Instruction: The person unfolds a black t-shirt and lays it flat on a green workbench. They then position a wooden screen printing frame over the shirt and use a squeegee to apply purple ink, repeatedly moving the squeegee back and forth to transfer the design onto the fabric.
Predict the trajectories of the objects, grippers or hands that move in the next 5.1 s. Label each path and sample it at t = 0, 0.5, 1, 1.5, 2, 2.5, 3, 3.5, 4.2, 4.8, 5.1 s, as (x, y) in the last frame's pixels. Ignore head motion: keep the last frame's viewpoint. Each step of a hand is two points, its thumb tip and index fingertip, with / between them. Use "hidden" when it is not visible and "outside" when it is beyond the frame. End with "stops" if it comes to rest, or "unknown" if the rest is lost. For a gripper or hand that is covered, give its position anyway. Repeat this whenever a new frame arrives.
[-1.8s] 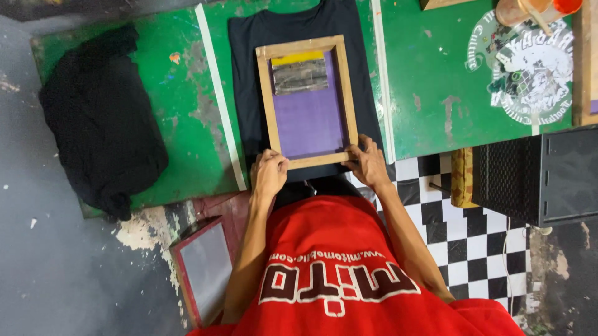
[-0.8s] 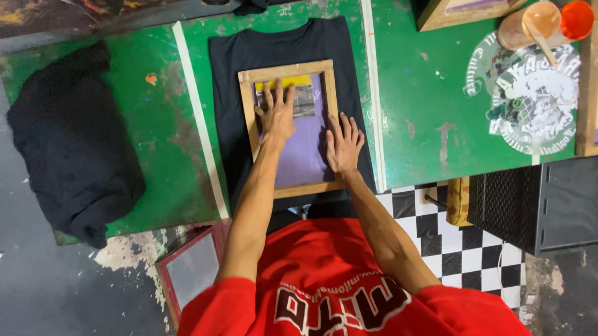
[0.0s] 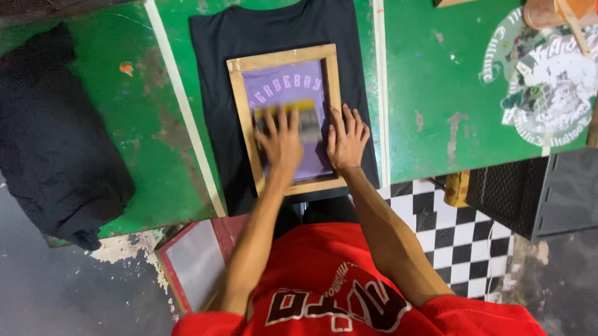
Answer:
squeegee with yellow blade: (287, 123) (289, 125) (290, 114) (291, 142) (291, 130) (291, 139) (287, 126) (290, 163) (292, 183) (288, 109) (275, 126)
left hand: (293, 138)/(295, 105) (294, 144)/(295, 108) (291, 126)/(294, 99) (297, 157)/(298, 124) (290, 134)/(297, 111) (288, 150)/(296, 120) (287, 129)/(293, 106) (291, 176)/(295, 144) (292, 189)/(298, 164) (289, 120)/(298, 90) (285, 155)/(281, 121)

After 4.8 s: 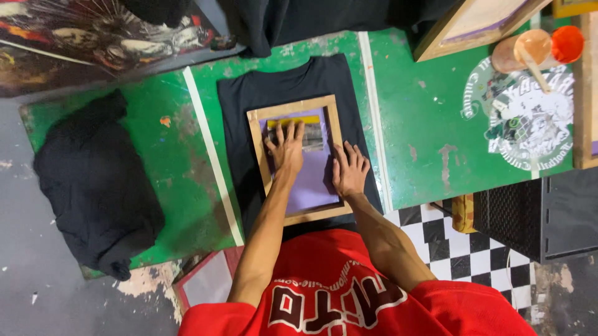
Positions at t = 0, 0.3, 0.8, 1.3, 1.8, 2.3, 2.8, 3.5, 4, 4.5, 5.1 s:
squeegee with yellow blade: (295, 135) (286, 148) (286, 148) (286, 148) (286, 148) (286, 148) (286, 148) (290, 133) (290, 121) (301, 189) (288, 122)
left hand: (295, 149)/(302, 123) (294, 179)/(289, 150) (274, 215)/(270, 199) (272, 221)/(270, 209) (269, 227)/(265, 209) (269, 224)/(264, 204) (283, 226)/(280, 207) (288, 150)/(297, 120) (291, 136)/(295, 113) (301, 200)/(307, 183) (289, 136)/(293, 116)
right hand: (333, 160)/(334, 144) (333, 161)/(335, 144) (316, 209)/(323, 176) (330, 218)/(331, 204) (331, 221)/(334, 202) (330, 214)/(333, 198) (337, 215)/(339, 202) (322, 156)/(331, 140) (333, 149)/(332, 135) stops

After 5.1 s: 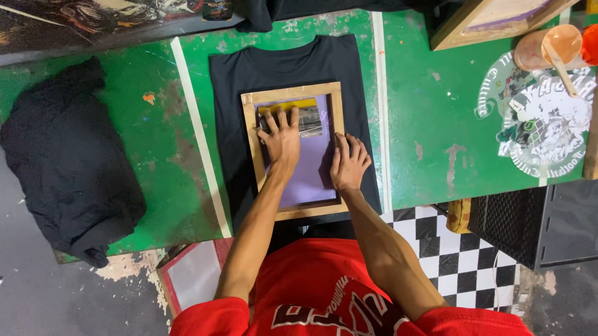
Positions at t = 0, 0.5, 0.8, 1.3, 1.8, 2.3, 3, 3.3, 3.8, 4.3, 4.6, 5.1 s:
squeegee with yellow blade: (291, 119) (298, 198) (296, 163) (295, 164) (295, 157) (292, 153) (288, 122) (290, 147) (290, 166) (287, 131) stops
left hand: (289, 127)/(296, 106) (299, 209)/(304, 185) (298, 178)/(301, 147) (292, 171)/(300, 147) (293, 167)/(299, 139) (291, 160)/(297, 137) (288, 133)/(294, 106) (289, 153)/(297, 132) (289, 178)/(296, 151) (284, 176)/(278, 143) (284, 223)/(273, 201) (272, 219)/(269, 208)
right hand: (336, 148)/(336, 133) (336, 148)/(336, 133) (336, 148)/(337, 131) (336, 147)/(337, 132) (337, 147)/(338, 131) (334, 149)/(335, 133) (334, 149)/(335, 134) (333, 150)/(334, 134) (333, 150)/(334, 134) (334, 153)/(336, 137) (336, 151)/(337, 135) (334, 219)/(334, 203)

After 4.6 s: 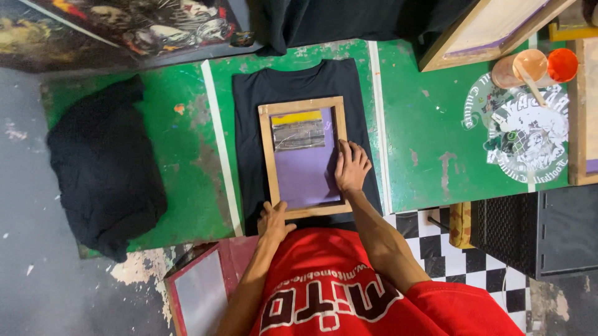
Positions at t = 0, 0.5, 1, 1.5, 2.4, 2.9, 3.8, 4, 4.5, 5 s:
wooden screen printing frame with purple mesh: (306, 158) (304, 160) (308, 171) (309, 171) (305, 158) stops
squeegee with yellow blade: (298, 131) (298, 131) (298, 131) (298, 131) (298, 131) (299, 124) (305, 198) (306, 194) (302, 128) (309, 191)
left hand: (293, 226)/(283, 206) (283, 220)/(279, 210) (279, 226)/(276, 208) (279, 224)/(275, 206) (284, 219)/(277, 209) (299, 152)/(301, 128) (308, 213)/(315, 188) (306, 208)/(310, 186) (303, 142)/(307, 120) (311, 203)/(315, 180)
right hand: (339, 154)/(340, 140) (340, 217)/(340, 203) (348, 220)/(346, 204) (346, 220)/(345, 205) (340, 212)/(339, 201) (333, 154)/(343, 140) (338, 161)/(339, 145) (338, 160)/(340, 144) stops

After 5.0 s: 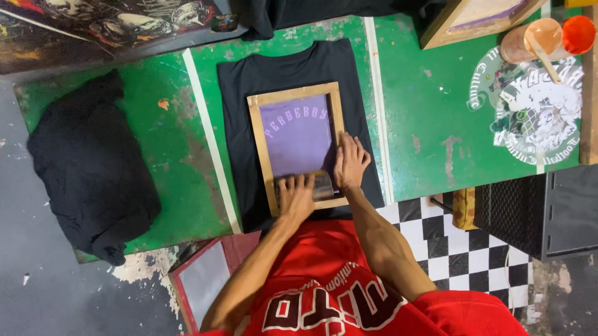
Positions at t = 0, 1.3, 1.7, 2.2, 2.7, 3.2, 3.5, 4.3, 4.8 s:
wooden screen printing frame with purple mesh: (299, 148) (299, 148) (299, 148) (299, 148) (299, 148) (299, 148) (299, 148) (300, 151) (299, 171)
squeegee with yellow blade: (304, 188) (290, 138) (294, 155) (294, 156) (289, 134) (294, 167) (287, 122) stops
left hand: (308, 196)/(311, 172) (295, 150)/(300, 126) (300, 164)/(302, 143) (301, 170)/(303, 144) (293, 145)/(297, 121) (299, 181)/(302, 155) (288, 127)/(294, 108) (278, 206)/(277, 192) (274, 218)/(269, 207)
right hand: (339, 148)/(341, 132) (340, 148)/(342, 140) (339, 149)/(341, 141) (340, 150)/(343, 141) (340, 149)/(342, 142) (340, 149)/(342, 141) (338, 151)/(340, 143) (332, 206)/(335, 188) (339, 207)/(339, 193)

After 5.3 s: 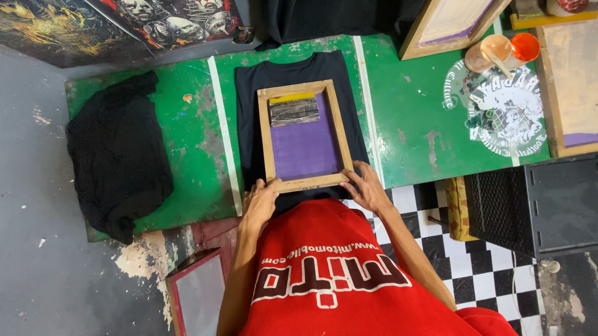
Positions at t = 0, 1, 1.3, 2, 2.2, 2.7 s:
wooden screen printing frame with purple mesh: (305, 135) (303, 138) (306, 141) (354, 147) (383, 150) (422, 140)
left hand: (279, 193)/(276, 186) (287, 198)/(285, 182) (284, 152)/(270, 146) (325, 155)/(313, 155) (354, 158)/(343, 157) (399, 147)/(387, 145)
right hand: (341, 184)/(342, 171) (338, 192)/(339, 180) (331, 144)/(347, 135) (389, 143)/(397, 137) (421, 146)/(428, 142) (460, 137)/(467, 132)

